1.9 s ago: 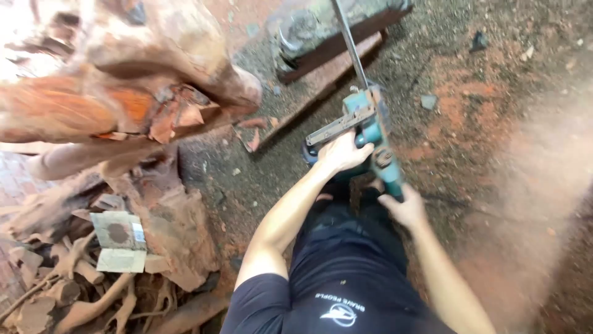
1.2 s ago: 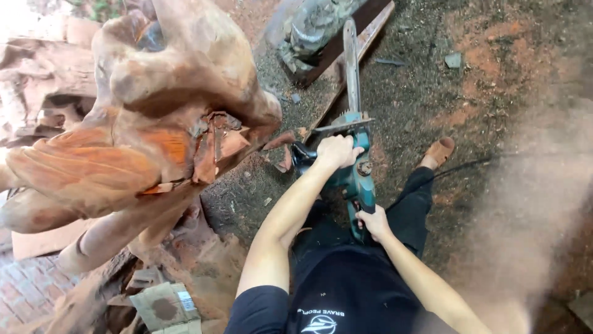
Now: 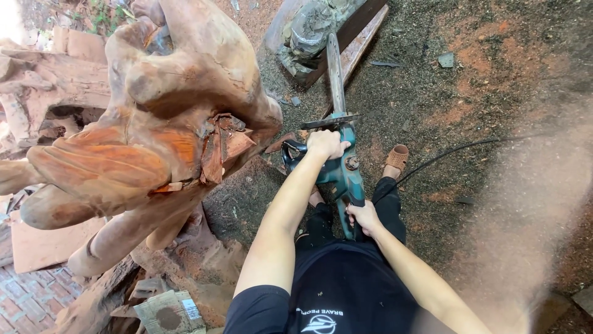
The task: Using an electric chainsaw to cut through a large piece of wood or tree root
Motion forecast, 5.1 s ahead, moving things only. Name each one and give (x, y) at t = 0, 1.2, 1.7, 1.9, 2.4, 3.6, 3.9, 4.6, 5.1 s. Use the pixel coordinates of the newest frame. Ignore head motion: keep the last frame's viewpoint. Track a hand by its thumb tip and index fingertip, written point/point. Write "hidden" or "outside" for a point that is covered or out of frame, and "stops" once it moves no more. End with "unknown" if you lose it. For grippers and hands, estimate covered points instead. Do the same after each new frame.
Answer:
teal electric chainsaw: (345, 154) (344, 159) (350, 154) (348, 152) (348, 155) (349, 150) (349, 148) (353, 146) (359, 140)
left hand: (350, 143)/(335, 141) (350, 146)/(335, 145) (353, 143)/(336, 142) (349, 141)/(334, 141) (349, 144)/(336, 144) (349, 138)/(336, 138) (350, 137)/(338, 138) (352, 136)/(338, 137) (358, 129)/(344, 131)
right hand: (346, 209)/(347, 211) (347, 213)/(349, 214) (357, 211)/(357, 210) (358, 208)/(358, 208) (357, 210)/(358, 209) (358, 206)/(359, 205) (358, 205)/(360, 205) (364, 203)/(365, 202) (369, 198)/(370, 197)

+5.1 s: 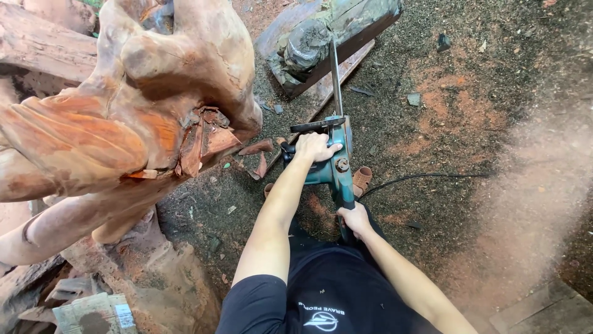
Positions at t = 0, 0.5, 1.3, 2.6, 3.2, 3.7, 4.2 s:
teal electric chainsaw: (337, 157) (387, 138) (401, 125) (452, 38) (462, 11) (458, 5) (460, 3)
left hand: (340, 146)/(326, 146) (366, 151)/(361, 125) (350, 128)/(349, 129) (428, 51)/(411, 72) (437, 14)/(424, 45) (428, 10)/(422, 42) (427, 11)/(420, 42)
right hand: (338, 212)/(340, 212) (404, 199)/(407, 201) (447, 142)/(446, 172) (514, 5)/(526, 35) outside/(531, 5) outside outside

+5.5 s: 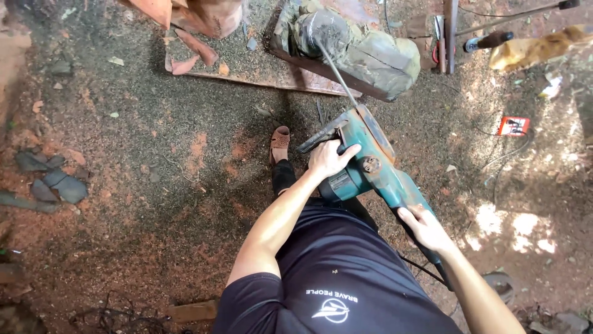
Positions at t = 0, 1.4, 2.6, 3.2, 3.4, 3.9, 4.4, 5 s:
teal electric chainsaw: (367, 156) (340, 161) (346, 157) (361, 163) (392, 160) (399, 146) (402, 138) (402, 134)
left hand: (357, 145)/(339, 157) (330, 148)/(312, 156) (329, 143)/(317, 152) (356, 152)/(340, 155) (362, 164)/(373, 126) (359, 119)/(349, 131) (361, 114)/(344, 128) (354, 115)/(341, 117)
right hand: (401, 208)/(403, 224) (350, 222)/(357, 233) (354, 216)/(364, 224) (372, 236)/(385, 229) (411, 255)/(408, 250) (451, 186)/(427, 210) (450, 173)/(431, 200) (455, 168)/(436, 194)

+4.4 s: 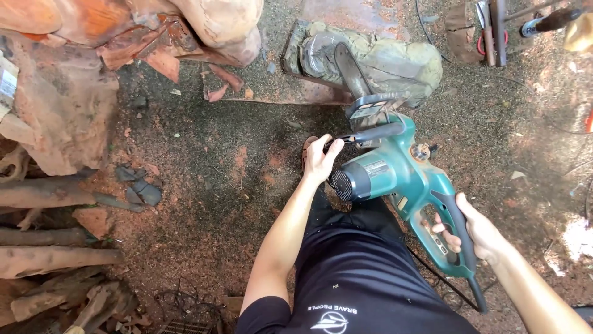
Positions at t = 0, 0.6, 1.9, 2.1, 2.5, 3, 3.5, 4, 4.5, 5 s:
teal electric chainsaw: (394, 158) (395, 154) (402, 153) (402, 153) (405, 151) (412, 147) (408, 147) (407, 146) (417, 167) (410, 166)
left hand: (339, 140)/(331, 151) (335, 140)/(334, 138) (383, 128)/(362, 143) (381, 128)/(361, 145) (378, 129)/(357, 146) (370, 140)/(356, 152) (359, 145)/(348, 155) (352, 152)/(348, 159) (374, 170)/(357, 177) (363, 169)/(356, 175)
right hand: (458, 194)/(436, 222) (461, 189)/(441, 216) (468, 184)/(445, 210) (469, 181)/(447, 208) (475, 174)/(454, 202) (487, 170)/(466, 198) (487, 165)/(470, 194) (489, 159)/(475, 191) (492, 193)/(468, 206) (490, 185)/(471, 209)

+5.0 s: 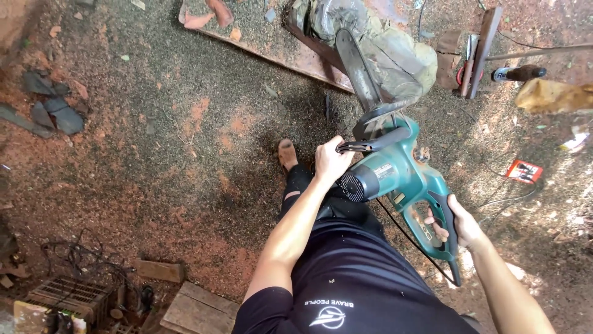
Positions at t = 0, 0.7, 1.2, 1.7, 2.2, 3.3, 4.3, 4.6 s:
teal electric chainsaw: (394, 158) (391, 169) (347, 159) (355, 134) (354, 138) (349, 135) (329, 134) (324, 129)
left hand: (353, 147)/(344, 151) (344, 153)/(335, 161) (333, 147)/(325, 161) (345, 119)/(338, 134) (345, 122)/(338, 137) (342, 118)/(334, 133) (321, 108)/(314, 128) (317, 104)/(308, 122)
right hand: (453, 194)/(429, 212) (416, 238)/(418, 248) (385, 229)/(392, 220) (384, 205)/(393, 194) (385, 209)/(393, 198) (379, 205)/(385, 202) (353, 208)/(358, 206) (346, 203)/(351, 201)

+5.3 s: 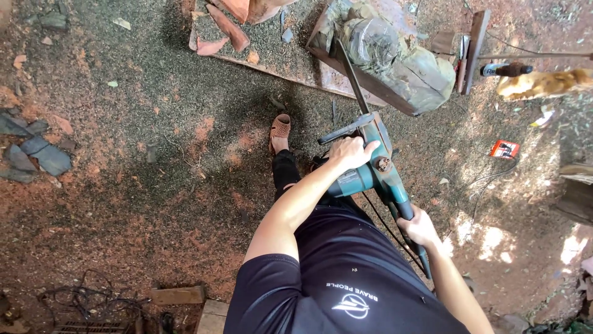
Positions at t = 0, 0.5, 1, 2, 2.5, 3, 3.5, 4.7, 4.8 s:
teal electric chainsaw: (373, 158) (359, 157) (352, 155) (346, 153) (346, 153) (346, 161) (343, 162) (326, 146) (325, 145)
left hand: (377, 142)/(360, 154) (360, 140)/(340, 150) (354, 139)/(333, 147) (355, 139)/(333, 144) (355, 143)/(332, 143) (357, 150)/(333, 149) (353, 153)/(333, 154) (333, 130)/(314, 134) (334, 129)/(314, 131)
right hand: (395, 224)/(398, 220) (375, 225)/(382, 218) (362, 223)/(370, 213) (353, 219)/(360, 215) (350, 214)/(356, 209) (349, 220)/(355, 211) (346, 221)/(353, 212) (322, 211)/(332, 204) (325, 209)/(333, 204)

